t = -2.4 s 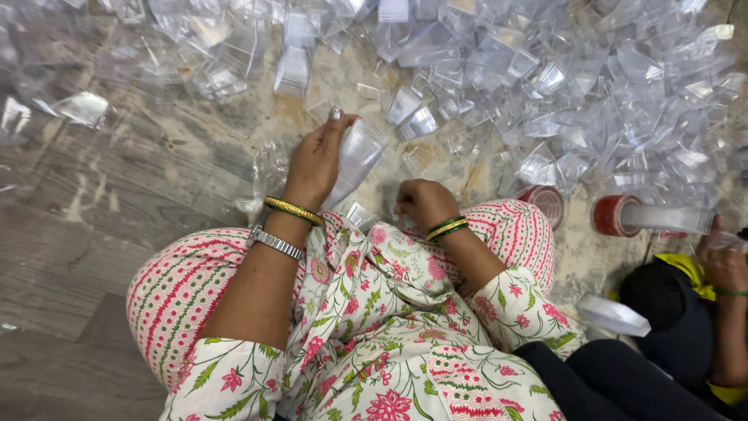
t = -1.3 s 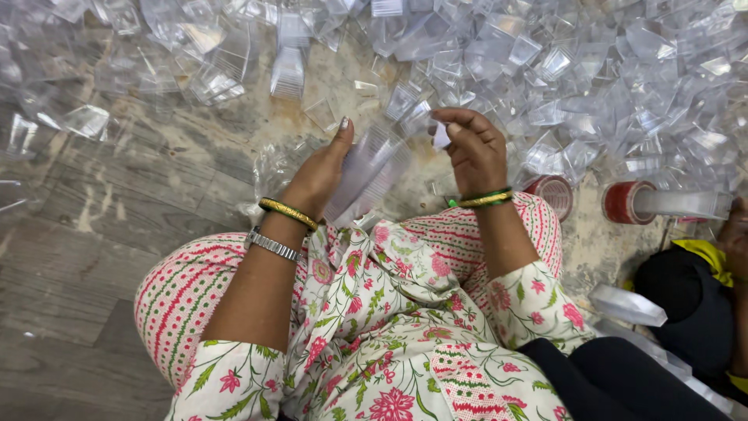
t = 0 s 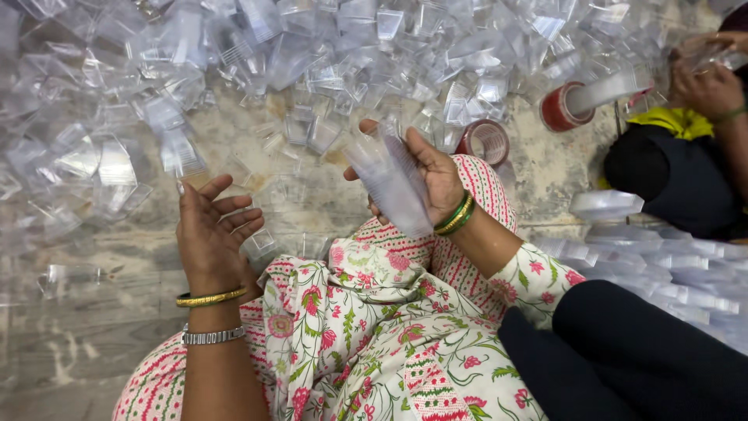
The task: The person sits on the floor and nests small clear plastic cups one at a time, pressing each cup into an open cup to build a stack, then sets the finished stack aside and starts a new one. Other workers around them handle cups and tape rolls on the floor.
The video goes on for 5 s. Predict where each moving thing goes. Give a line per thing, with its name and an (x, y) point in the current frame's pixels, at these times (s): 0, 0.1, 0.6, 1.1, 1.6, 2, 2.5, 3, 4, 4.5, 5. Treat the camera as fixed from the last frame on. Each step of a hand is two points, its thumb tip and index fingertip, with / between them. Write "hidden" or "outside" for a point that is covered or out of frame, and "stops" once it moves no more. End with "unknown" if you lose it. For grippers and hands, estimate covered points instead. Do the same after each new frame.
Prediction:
stack of clear plastic cups: (392, 184) (393, 184) (366, 184) (328, 205) (328, 200) (329, 199) (328, 194) (328, 189) (300, 235) (312, 217) (306, 214)
left hand: (180, 189)/(228, 182) (180, 189)/(226, 183) (282, 198)/(302, 189) (310, 197)/(316, 178) (322, 206)/(313, 194) (322, 205)/(308, 180) (323, 207)/(306, 188) (323, 204)/(308, 191) (310, 210)/(297, 197) (308, 204)/(305, 187) (270, 187)/(296, 171)
right hand: (412, 129)/(362, 126) (421, 131)/(369, 126) (384, 167)/(367, 125) (353, 193)/(339, 156) (354, 191)/(344, 163) (357, 183)/(347, 162) (357, 184)/(347, 162) (360, 175)/(350, 160) (514, 132)/(533, 129) (345, 200)/(342, 180) (371, 172)/(369, 160)

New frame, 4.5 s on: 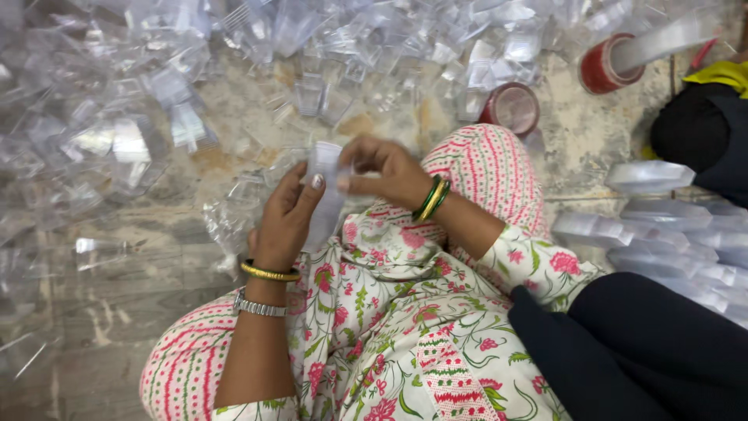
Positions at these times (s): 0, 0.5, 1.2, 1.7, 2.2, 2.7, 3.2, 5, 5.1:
stack of clear plastic cups: (324, 193) (317, 191) (336, 188) (318, 190) (344, 176) (563, 120) hidden hidden hidden
left hand: (318, 180)/(317, 162) (279, 164)/(306, 145) (325, 178)/(317, 139) (278, 165)/(316, 150) (304, 178)/(310, 134) (237, 167)/(270, 142) (255, 171)/(270, 156) (267, 164)/(264, 157) (267, 164)/(264, 157)
right hand: (358, 175)/(355, 153) (387, 143)/(385, 130) (321, 212)/(333, 133) (356, 194)/(342, 134) (338, 214)/(359, 122) (545, 152)/(580, 78) (583, 238)/(577, 230) outside (264, 30)/outside

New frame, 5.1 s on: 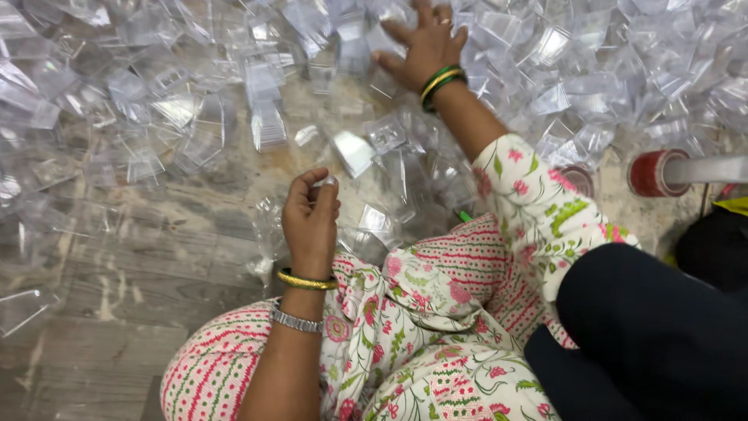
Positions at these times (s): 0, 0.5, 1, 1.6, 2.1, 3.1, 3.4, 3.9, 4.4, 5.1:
stack of clear plastic cups: hidden hidden (376, 180) (379, 198) (382, 198) (347, 188) (362, 202) (361, 201) (393, 195) (384, 199)
left hand: (332, 182)/(327, 173) (327, 175)/(320, 166) (384, 211)/(361, 156) (397, 223)/(384, 165) (398, 227)/(386, 168) (367, 184)/(351, 170) (381, 207)/(364, 183) (366, 175)/(363, 184) (405, 224)/(391, 169) (400, 215)/(394, 177)
right hand: (366, 55)/(381, 18) (391, 163)/(376, 146) (388, 170)/(380, 162) (410, 189)/(401, 181) (411, 186)/(406, 179) (416, 205)/(402, 198) (413, 179)/(411, 177) (416, 194)/(409, 166) (423, 182)/(415, 172) (420, 195)/(411, 192)

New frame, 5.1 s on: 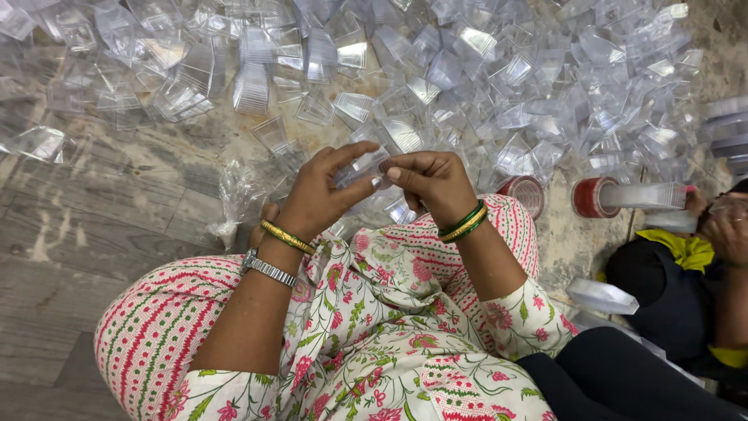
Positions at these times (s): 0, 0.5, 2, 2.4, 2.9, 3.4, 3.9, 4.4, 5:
stack of clear plastic cups: (360, 170) (356, 177) (321, 153) (354, 190) (328, 176) (350, 183) (328, 163) (327, 170) (359, 172)
small clear plastic cup: hidden hidden hidden hidden hidden hidden (383, 136) (370, 148) hidden
left hand: (374, 185)/(373, 149) (369, 181)/(369, 148) (325, 125)/(300, 122) (365, 194)/(355, 159) (330, 138)/(318, 134) (356, 182)/(344, 148) (324, 131)/(306, 120) (327, 136)/(311, 126) (362, 186)/(358, 143)
right hand: (395, 171)/(386, 169) (421, 152)/(414, 151) (369, 212)/(361, 201) (377, 180)/(367, 179) (378, 166)/(375, 159) (380, 180)/(366, 171) (394, 155)/(381, 140) (367, 158)/(388, 137) (385, 165)/(377, 156)

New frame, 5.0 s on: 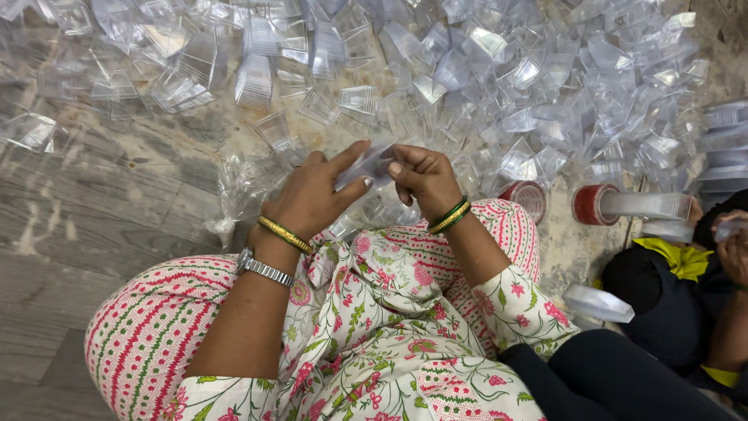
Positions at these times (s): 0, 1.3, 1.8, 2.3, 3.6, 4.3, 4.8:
stack of clear plastic cups: (362, 172) (365, 178) (344, 184) (373, 181) (396, 238) (373, 239) (250, 152)
left hand: (366, 186)/(363, 143) (370, 182)/(368, 143) (345, 149)/(342, 133) (325, 126)/(361, 130) (379, 190)/(412, 207) (366, 195)/(380, 209) (189, 129)/(209, 93)
right hand: (390, 165)/(381, 156) (402, 160)/(390, 149) (407, 151)/(408, 129) (394, 153)/(396, 128) (423, 228)/(424, 194) (405, 233)/(399, 215) (365, 220)/(371, 178)

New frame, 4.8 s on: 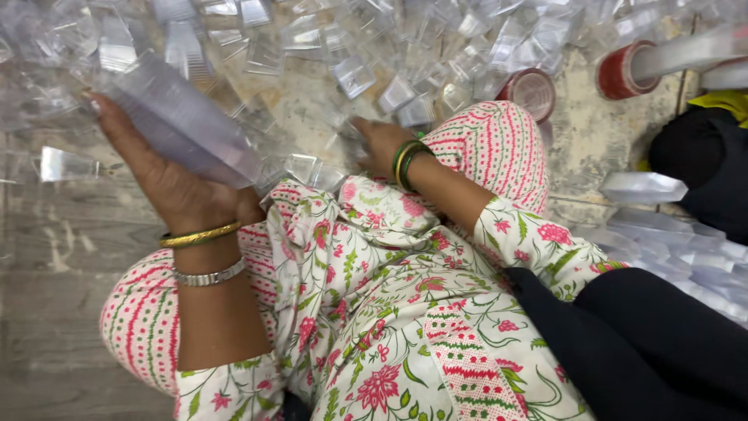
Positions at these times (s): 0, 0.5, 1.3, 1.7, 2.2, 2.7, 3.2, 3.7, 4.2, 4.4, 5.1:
stack of clear plastic cups: (185, 123) (179, 124) (214, 121) (285, 122) (294, 124) (292, 124) (295, 130) (321, 127) (305, 113) (304, 114) (354, 93)
green cutter knife: hidden hidden (369, 141) (335, 95) (303, 118) (298, 123) (331, 83) (356, 85) (349, 100) (372, 98) (390, 149)
left hand: (97, 115)/(124, 74) (86, 113)/(121, 76) (136, 101)/(172, 74) (223, 90)/(261, 75) (238, 108)/(277, 89) (236, 115)/(272, 96) (234, 119)/(273, 96) (270, 98)/(305, 94) (256, 98)/(277, 97) (250, 98)/(273, 93) (247, 90)/(307, 94)
right hand: (357, 163)/(352, 117) (402, 153)/(411, 141) (370, 140)/(376, 137) (337, 111)/(326, 77) (313, 133)/(302, 98) (308, 139)/(296, 106) (337, 95)/(329, 74) (327, 87)/(331, 82) (319, 119)/(323, 106) (346, 101)/(346, 104) (369, 86)/(365, 29)

